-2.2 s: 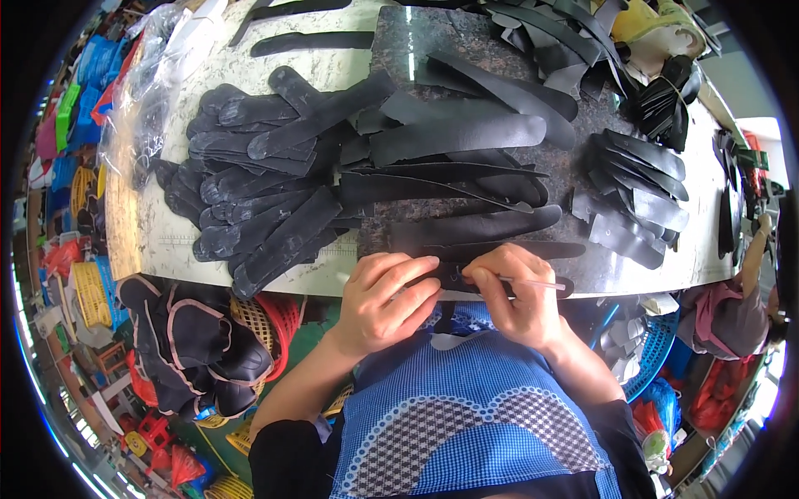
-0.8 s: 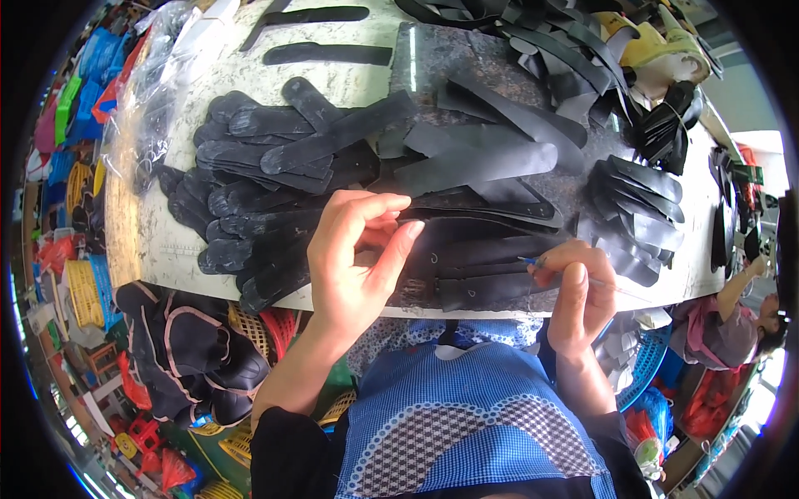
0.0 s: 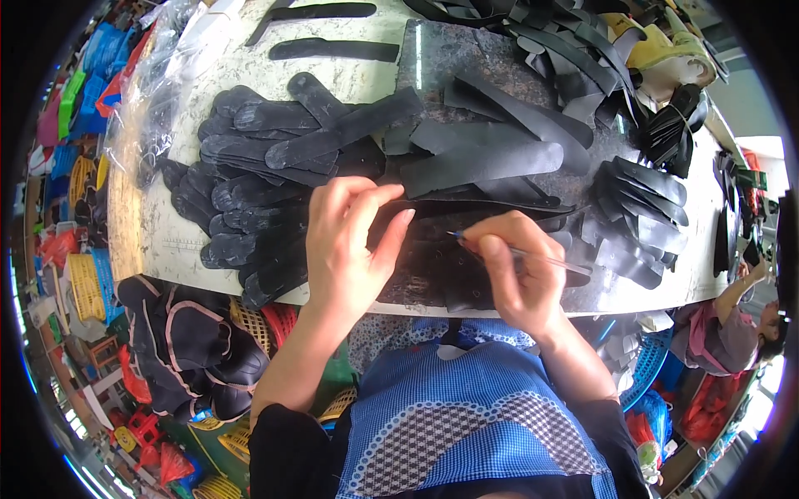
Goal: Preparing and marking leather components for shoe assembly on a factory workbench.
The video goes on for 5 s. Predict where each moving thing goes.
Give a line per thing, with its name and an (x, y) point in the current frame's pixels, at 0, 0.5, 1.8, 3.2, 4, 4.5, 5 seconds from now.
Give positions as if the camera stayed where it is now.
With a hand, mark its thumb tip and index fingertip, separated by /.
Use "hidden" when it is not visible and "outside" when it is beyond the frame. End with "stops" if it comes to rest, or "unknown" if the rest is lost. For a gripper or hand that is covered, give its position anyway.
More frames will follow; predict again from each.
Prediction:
thin marking pen with blue tip: (518, 252) (495, 229) (673, 359) (528, 267) (531, 251) (531, 236) (559, 231)
black leather strip with rounded end: hidden hidden hidden hidden hidden (504, 261) (505, 214)
left hand: (402, 213)/(395, 187) (400, 214)/(403, 197) (562, 261)/(597, 207) (438, 197)/(468, 168) (423, 264)/(440, 251) (433, 278)/(444, 272) (432, 264)/(448, 254)
right hand: (479, 240)/(474, 234) (459, 216)/(454, 206) (674, 352)/(658, 344) (518, 294)/(517, 266) (505, 246)/(490, 243) (499, 230)/(486, 232) (552, 221)/(522, 228)

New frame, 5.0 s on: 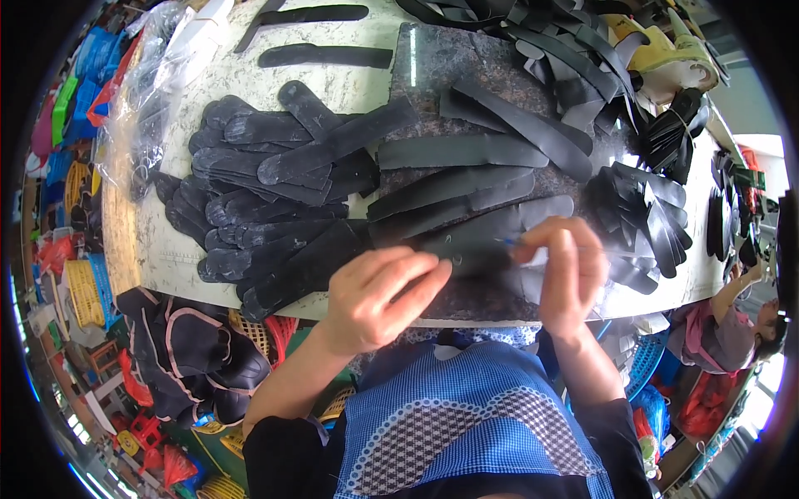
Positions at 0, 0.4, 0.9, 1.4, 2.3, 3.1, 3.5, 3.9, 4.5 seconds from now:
thin marking pen with blue tip: (556, 246) (519, 274) (562, 270) (568, 264) (577, 254) (493, 194) (562, 172) (529, 217) (622, 215)
long black leather strip: (524, 124) (524, 124) (524, 124) (524, 124) (524, 124) (524, 124) (524, 124) (524, 124) (543, 139)
black leather strip with rounded end: (462, 151) (462, 151) (462, 151) (462, 151) (462, 151) (462, 151) (462, 151) (504, 201) (514, 197)
black leather strip with rounded end: (449, 186) (449, 186) (449, 186) (449, 186) (449, 186) (474, 193) (458, 201) hidden hidden
black leather strip with rounded end: (454, 208) (454, 208) (454, 208) (454, 208) (505, 213) hidden hidden hidden hidden
left hand: (429, 276)/(444, 268) (424, 260)/(439, 244) (433, 291)/(441, 276) (399, 231)/(414, 216) (430, 261)/(453, 249) (424, 243)/(428, 224) (406, 176)/(421, 156) (449, 246)/(459, 226) (488, 121)/(493, 114)
right hand: (549, 236)/(519, 242) (488, 266)/(477, 267) (550, 256)/(522, 262) (741, 278)/(717, 309) (563, 244)/(544, 249) (461, 200)/(457, 200) (543, 164)/(524, 170) (499, 215)/(493, 211) (607, 204)/(584, 202)

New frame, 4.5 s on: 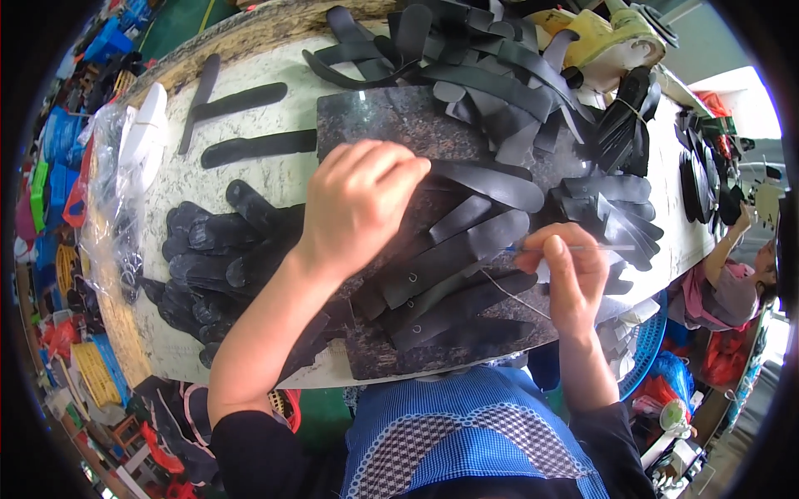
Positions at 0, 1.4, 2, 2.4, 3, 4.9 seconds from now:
thin marking pen with blue tip: (569, 248) (529, 269) (669, 335) (709, 356) hidden hidden
left hand: (418, 184)/(420, 176) (423, 308)/(429, 299) (442, 327)/(446, 279) (428, 293)/(448, 207) (464, 247)/(509, 172) unknown
right hand: (550, 242)/(528, 242) (510, 261)/(494, 265) (566, 266)/(547, 266) (708, 343)/(697, 336) (646, 314)/(621, 318) (641, 222)/(637, 207)

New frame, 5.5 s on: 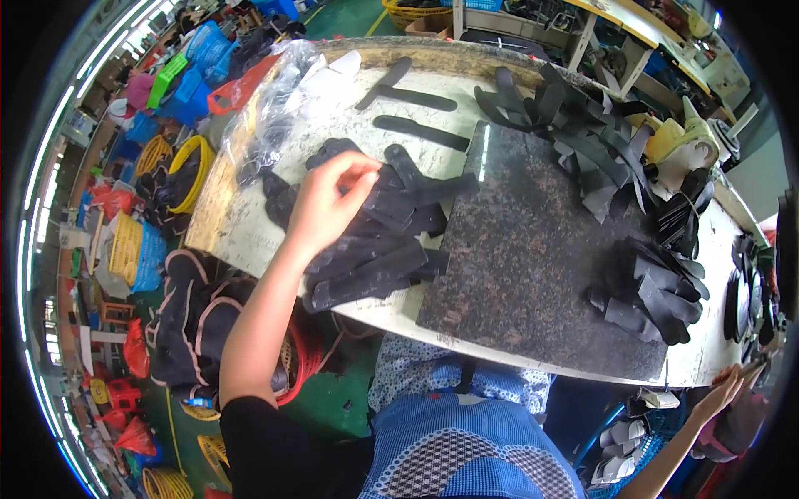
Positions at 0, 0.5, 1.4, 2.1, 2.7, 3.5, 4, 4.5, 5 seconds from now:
hammer with wooden handle: hidden (707, 297) (574, 320) (573, 324) (584, 236) (577, 191) stops
tied bundle of black leather strips: (682, 215) (682, 215) (682, 215) (682, 215) (682, 215) (682, 215) (682, 215) (705, 221) (723, 231)
narrow folded black leather strap: (422, 131) (429, 133) (523, 306) (514, 304) (539, 293) stops
loose heap of black leather strips: (577, 137) (577, 137) (577, 137) (577, 137) (577, 137) (578, 115) (566, 121) stops
left hand: (373, 176)/(376, 164) (410, 120)/(410, 114) (482, 320)/(503, 308) (475, 324)/(496, 309) (472, 299)/(478, 292) (580, 154)/(610, 152) (561, 185)/(602, 154) (608, 230)/(632, 214) (655, 279)/(652, 255)
right hand: (740, 366)/(731, 373) (714, 315)/(700, 314) (553, 345)/(562, 334) (550, 343)/(557, 334) (586, 246)/(600, 226) (689, 115)/(691, 131) (711, 127)/(709, 145) (707, 208)/(724, 229) (726, 173)/(736, 182)

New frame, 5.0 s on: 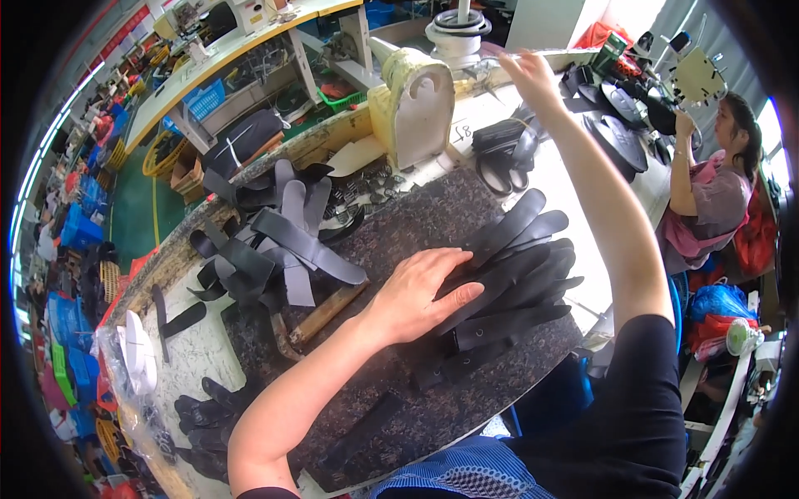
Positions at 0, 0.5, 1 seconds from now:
yellow glue container with white spout: (412, 107) (442, 134) (442, 138)
left hand: (482, 291)/(469, 253) (336, 414)/(320, 378) outside
right hand: (494, 62)/(516, 54) (462, 107)/(455, 99) (440, 143)/(451, 105)

